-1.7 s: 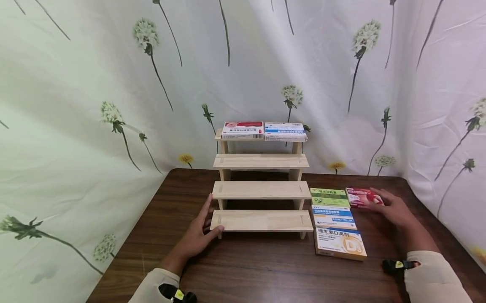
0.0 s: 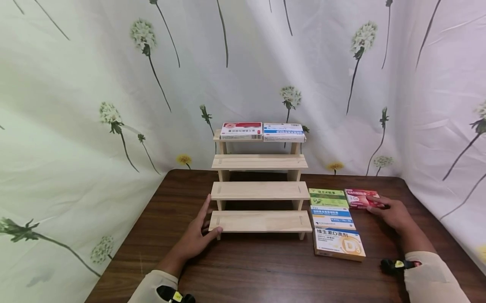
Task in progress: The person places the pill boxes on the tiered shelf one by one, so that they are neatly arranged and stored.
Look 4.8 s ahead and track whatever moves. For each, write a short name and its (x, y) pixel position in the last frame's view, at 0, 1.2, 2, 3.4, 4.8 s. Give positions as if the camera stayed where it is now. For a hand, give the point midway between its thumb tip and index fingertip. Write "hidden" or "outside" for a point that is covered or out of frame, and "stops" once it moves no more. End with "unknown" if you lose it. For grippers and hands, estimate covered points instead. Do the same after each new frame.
red pill box: (363, 199) (364, 195) (367, 189) (355, 172) (316, 162)
right hand: (360, 200) (364, 197) (368, 190) (351, 175) (311, 164)

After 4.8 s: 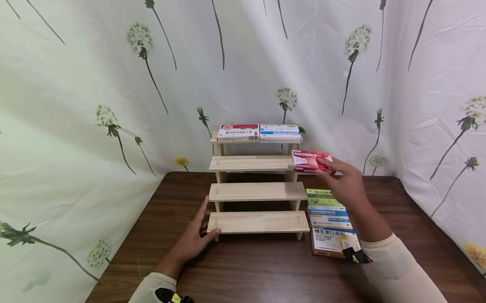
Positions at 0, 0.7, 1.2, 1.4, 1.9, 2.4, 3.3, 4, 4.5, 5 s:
red pill box: (313, 162) (289, 160) (267, 161) (261, 161) (250, 161) (240, 161) (234, 161) stops
right hand: (308, 164) (284, 162) (260, 164) (255, 164) (244, 162) (233, 163) (227, 161) (227, 161) (230, 160) (232, 164)

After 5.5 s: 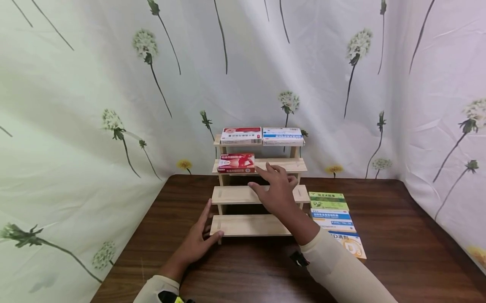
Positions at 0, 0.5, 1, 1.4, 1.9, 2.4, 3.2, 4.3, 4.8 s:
right hand: (242, 174) (252, 180) (266, 183) (276, 190) (293, 198) (307, 210) (328, 230) (344, 247) (342, 247)

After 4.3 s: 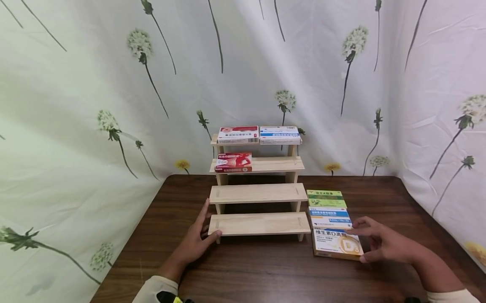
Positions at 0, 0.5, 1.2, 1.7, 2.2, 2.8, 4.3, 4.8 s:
white and orange vitamin D box: (337, 244) (337, 244) (337, 244) (338, 245) (338, 247) (339, 247) (344, 227) (345, 213)
right hand: (341, 244) (340, 245) (341, 246) (341, 248) (341, 249) (343, 248) (348, 230) (350, 216)

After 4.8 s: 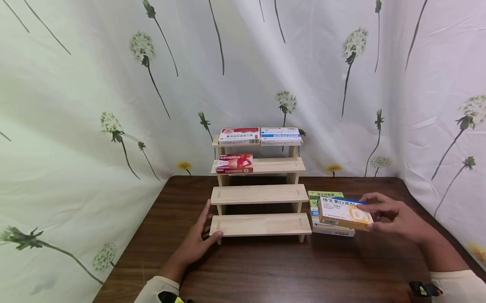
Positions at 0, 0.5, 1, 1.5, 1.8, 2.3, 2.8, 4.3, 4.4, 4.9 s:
white and orange vitamin D box: (345, 213) (339, 196) (323, 182) (312, 168) (305, 162) (294, 161) (284, 162) stops
right hand: (351, 216) (345, 200) (329, 184) (317, 170) (310, 165) (300, 162) (290, 162) (287, 163) (288, 164) (291, 163)

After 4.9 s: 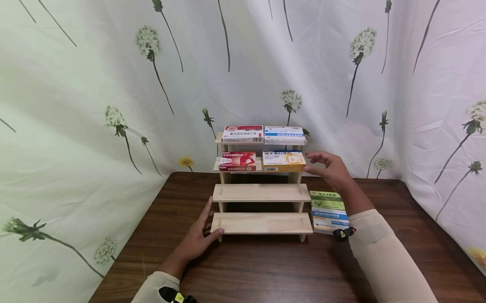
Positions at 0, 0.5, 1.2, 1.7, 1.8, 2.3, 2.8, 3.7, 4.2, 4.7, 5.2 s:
right hand: (295, 163) (305, 165) (317, 181) (324, 195) (325, 198) (328, 210) (334, 215) (336, 224) stops

